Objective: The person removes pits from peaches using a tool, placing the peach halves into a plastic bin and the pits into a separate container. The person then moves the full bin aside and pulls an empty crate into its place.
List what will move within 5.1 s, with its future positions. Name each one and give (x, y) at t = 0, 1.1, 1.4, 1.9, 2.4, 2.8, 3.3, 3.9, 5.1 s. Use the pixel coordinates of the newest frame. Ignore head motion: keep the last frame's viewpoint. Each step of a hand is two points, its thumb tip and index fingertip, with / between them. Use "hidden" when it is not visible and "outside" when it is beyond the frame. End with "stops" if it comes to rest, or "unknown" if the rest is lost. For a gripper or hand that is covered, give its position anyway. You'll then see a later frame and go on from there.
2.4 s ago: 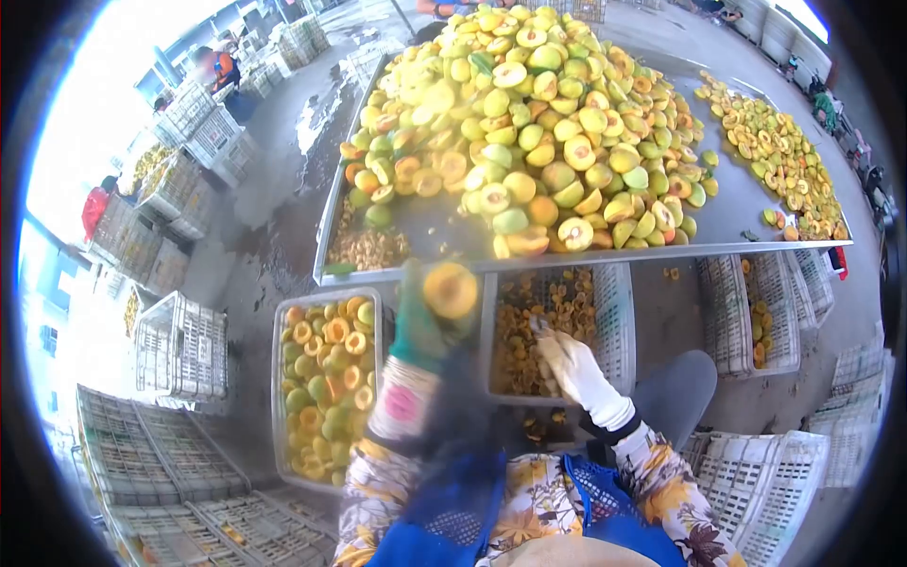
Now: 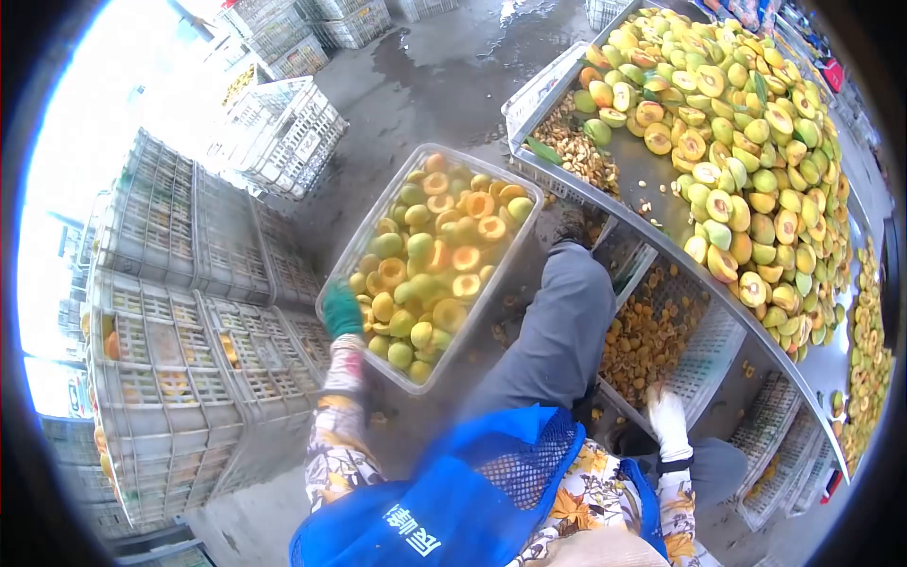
metal pitting tool: (656, 388) (681, 365) (699, 345) (710, 340) (706, 337) (696, 362) (656, 381) (668, 363) (701, 351)
yellow peach half: hidden hidden (676, 186) (709, 316) (704, 313) (713, 337) hidden hidden hidden
yellow peach half: (719, 207) (719, 207) (719, 207) (719, 207) (719, 207) (719, 207) (719, 207) (719, 207) (700, 327)
left hand: (352, 282)/(350, 276) (620, 135)/(609, 112) (666, 145)/(682, 163) (716, 285)/(718, 296) (705, 286)/(710, 298) (717, 306)/(719, 307) (403, 235)/(398, 222) (700, 203)/(703, 172) (711, 294)/(716, 313)
right hand: (653, 390)/(658, 396) (679, 364)/(679, 369) (694, 354)/(693, 355) (705, 349)/(710, 353) (712, 335)/(686, 364) (704, 353)/(690, 379) (657, 388)/(660, 388) (670, 367)/(671, 376) (705, 344)/(681, 372)

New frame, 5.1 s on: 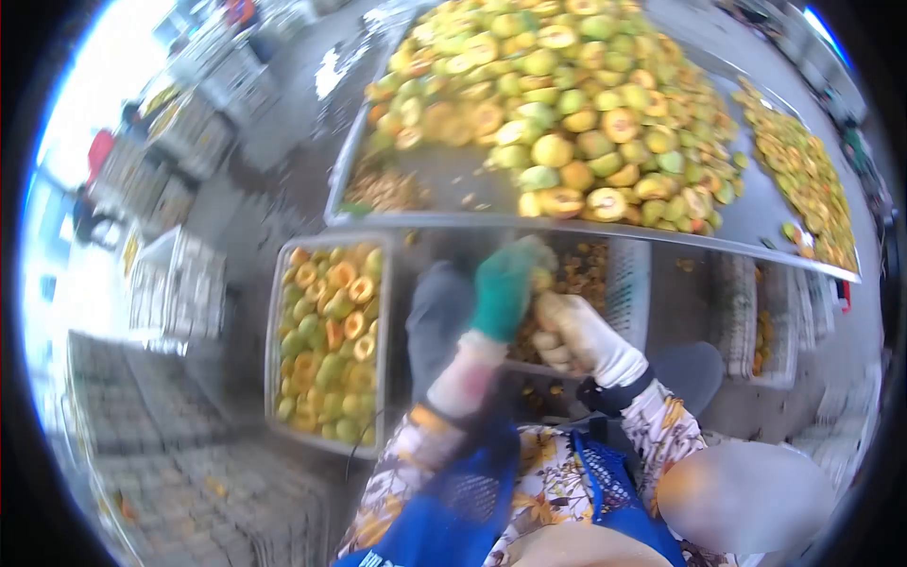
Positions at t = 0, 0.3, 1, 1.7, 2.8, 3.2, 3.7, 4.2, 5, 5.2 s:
metal pitting tool: (543, 299) (530, 317) (546, 342) hidden (563, 303) (552, 300) (548, 318) (552, 335) (558, 314) (572, 332)
yellow peach half: hidden hidden hidden hidden (544, 282) (543, 282) (546, 303) (558, 302) hidden hidden
left hand: (522, 244)/(542, 257) (515, 248)/(533, 264) (297, 328)/(291, 314) (502, 165)/(506, 138) (518, 249)/(541, 246) (532, 260)/(544, 268) (541, 284)/(552, 285) (555, 282)/(562, 280) (357, 369)/(323, 361) (390, 275)/(383, 257)
right hand: (541, 291)/(536, 328) (539, 301)/(529, 322) (546, 348)/(555, 350) (567, 321)/(569, 329) (559, 317)/(570, 311) (546, 315)/(553, 311) (545, 321)/(551, 351) (564, 313)/(541, 343) (555, 319)/(562, 317) (566, 332)/(574, 341)

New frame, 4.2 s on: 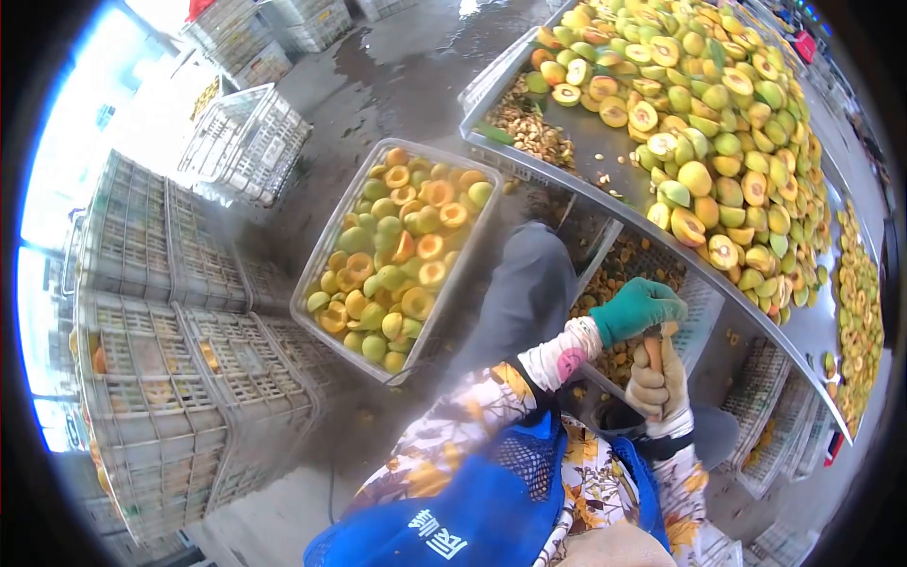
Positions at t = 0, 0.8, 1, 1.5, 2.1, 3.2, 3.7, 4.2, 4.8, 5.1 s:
metal pitting tool: (653, 349) (638, 327) (635, 349) (655, 354) (678, 374) (690, 334) (659, 365) (629, 363) (599, 322) (576, 293)
orange-yellow peach half: (687, 227) (687, 227) (687, 227) (687, 227) (698, 246) (683, 307) (667, 319) hidden hidden hidden
left hand: (675, 302)/(677, 302) (416, 292)/(383, 270) (523, 217)/(522, 195) (717, 248)/(702, 217) (715, 256)/(707, 226) (701, 297)/(701, 286) (684, 327)/(691, 313) (380, 245)/(376, 237) (333, 263)/(316, 247) (329, 275)/(309, 260)
right hand: (669, 334)/(643, 352) (635, 332)/(640, 332) (631, 347)/(632, 358) (651, 352)/(648, 361) (677, 371)/(672, 373) (686, 340)/(678, 343) (677, 351)/(655, 371) (622, 363)/(628, 370) (608, 357)/(612, 361) (642, 319)/(644, 317)

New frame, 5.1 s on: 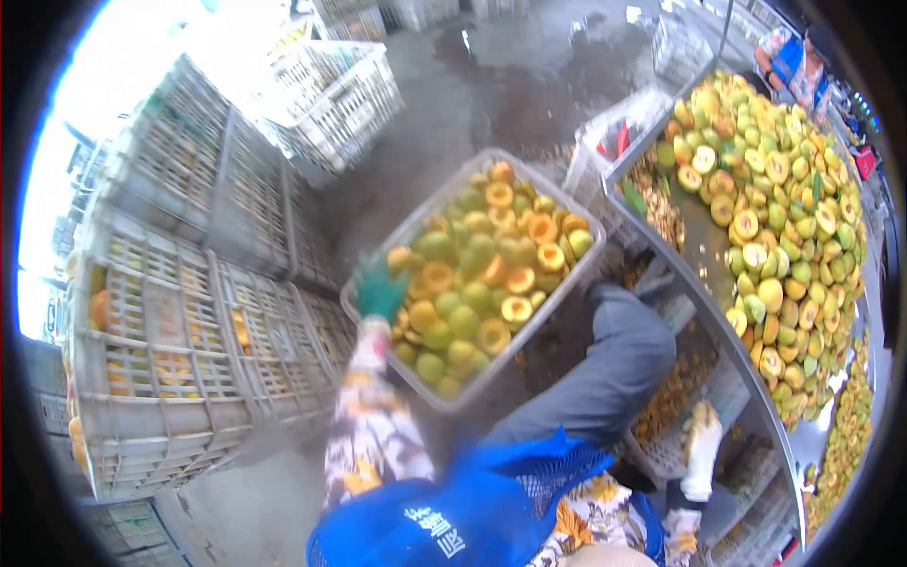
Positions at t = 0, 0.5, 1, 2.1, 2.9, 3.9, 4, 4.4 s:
plastic bin of peach halves: (476, 275) (476, 275) (476, 275) (476, 275) (476, 275) (464, 278) (465, 269) (441, 191)
empty white slatted crate: (329, 103) (329, 103) (327, 99) (428, 70) (671, 86) (698, 130) (698, 127) (694, 122)
metal pitting tool: (675, 381) (672, 318) (676, 266) (596, 217) hidden (814, 252) stops
left hand: (404, 277)/(385, 254) (341, 156)/(322, 146) (316, 140)/(307, 123) (342, 6)/outside (833, 170)/(849, 130) (411, 370)/(403, 369) (412, 358)/(403, 358) (426, 263)/(418, 270)
right hand: (701, 409)/(698, 406) (657, 332)/(660, 328) (660, 279)/(664, 271) (580, 237)/(582, 215) (825, 197)/(834, 156) (800, 247)/(814, 221) (801, 246)/(816, 220) (813, 248)/(816, 221)

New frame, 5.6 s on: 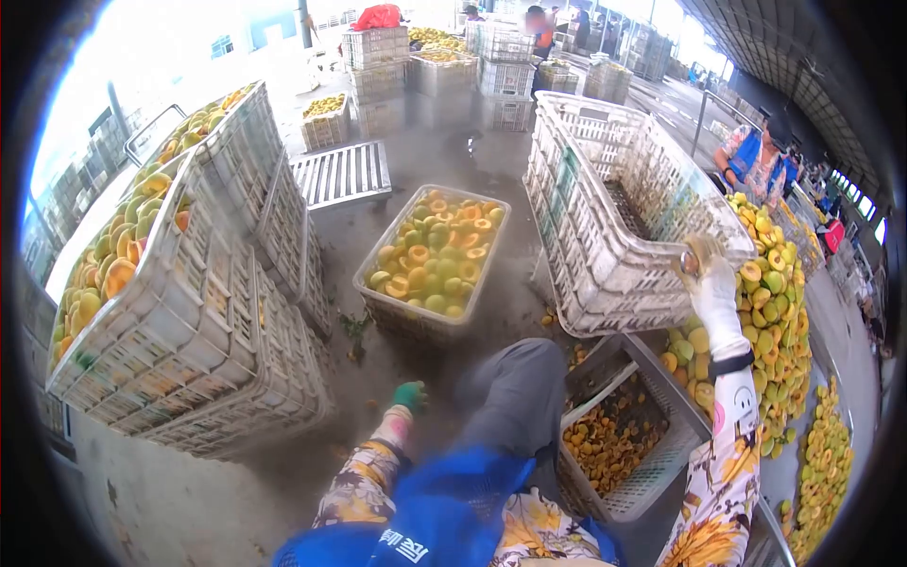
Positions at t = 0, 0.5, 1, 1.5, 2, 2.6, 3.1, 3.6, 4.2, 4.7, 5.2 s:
plastic bin of peach halves: (434, 255) (434, 255) (430, 233) (426, 233) (421, 219) (418, 205) stops
empty white slatted crate: (631, 213) (623, 209) (611, 207) (603, 213) (611, 206) (584, 189) (553, 219) (455, 220) (455, 295) (480, 336) (528, 326)
metal pitting tool: (687, 262) (688, 261) hidden hidden hidden (581, 207) (486, 224) (275, 290) (353, 347) (484, 390) (622, 418)
left hand: (419, 380)/(426, 382) (409, 302)/(400, 317) (411, 278)/(411, 287) (375, 264)/(375, 268) (357, 224)/(349, 228) (529, 295)/(489, 267) (442, 282)/(436, 272) (355, 377)/(354, 375) (381, 385)/(382, 385) (381, 394)/(385, 398) (397, 283)/(401, 282)
right hand: (684, 262)/(690, 245) (687, 257)/(689, 240) (685, 267)/(689, 245) (660, 246)/(668, 226) (646, 232)/(657, 212) (582, 211)/(590, 188) (502, 244)/(515, 243) (331, 331)/(327, 306) (366, 368)/(369, 352) (398, 406)/(414, 412) (611, 432)/(617, 418)

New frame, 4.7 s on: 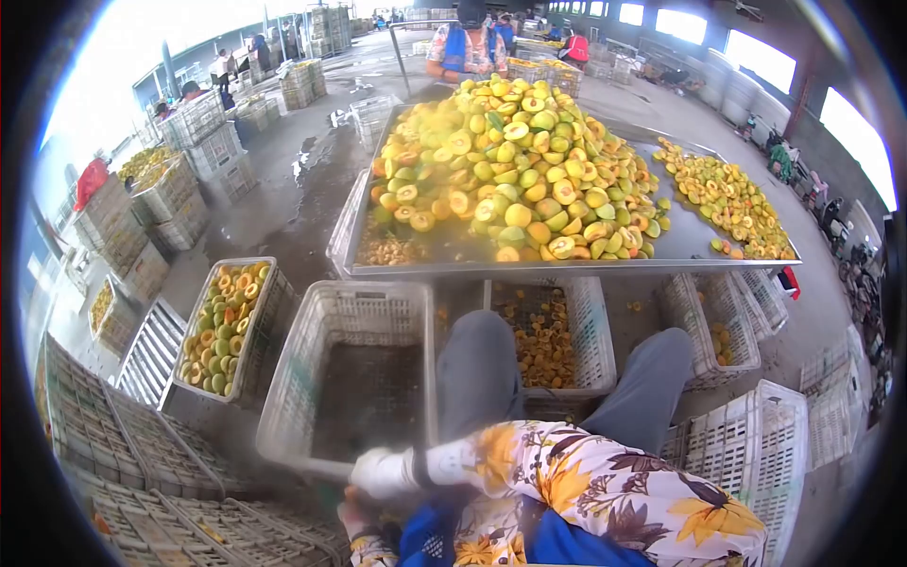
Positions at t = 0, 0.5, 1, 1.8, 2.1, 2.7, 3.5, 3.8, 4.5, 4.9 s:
empty white slatted crate: (354, 380) (362, 345) stops
metal pitting tool: (385, 427) (508, 335) (628, 279) hidden hidden (579, 302) (561, 297) (560, 298) (563, 328) (563, 337)
yellow peach half: hidden hidden hidden (539, 124) (546, 168) (540, 270) (551, 285) (552, 284) (464, 265) hidden
left hand: (347, 493)/(352, 492) (256, 410)/(257, 405) (530, 180)/(511, 163) (545, 130)/(535, 117) (536, 159)/(544, 160) (529, 252)/(534, 245) (537, 267)/(540, 265) (544, 268)/(545, 265) (459, 246)/(463, 251) (457, 242)/(447, 235)
right hand: (355, 497)/(370, 488) (511, 354)/(504, 339) (629, 274)/(620, 283) (697, 160)/(689, 155) (745, 160)/(733, 154) (586, 308)/(583, 306) (564, 311)/(573, 312) (557, 309)/(563, 313) (562, 325)/(563, 325) (562, 334)/(570, 338)

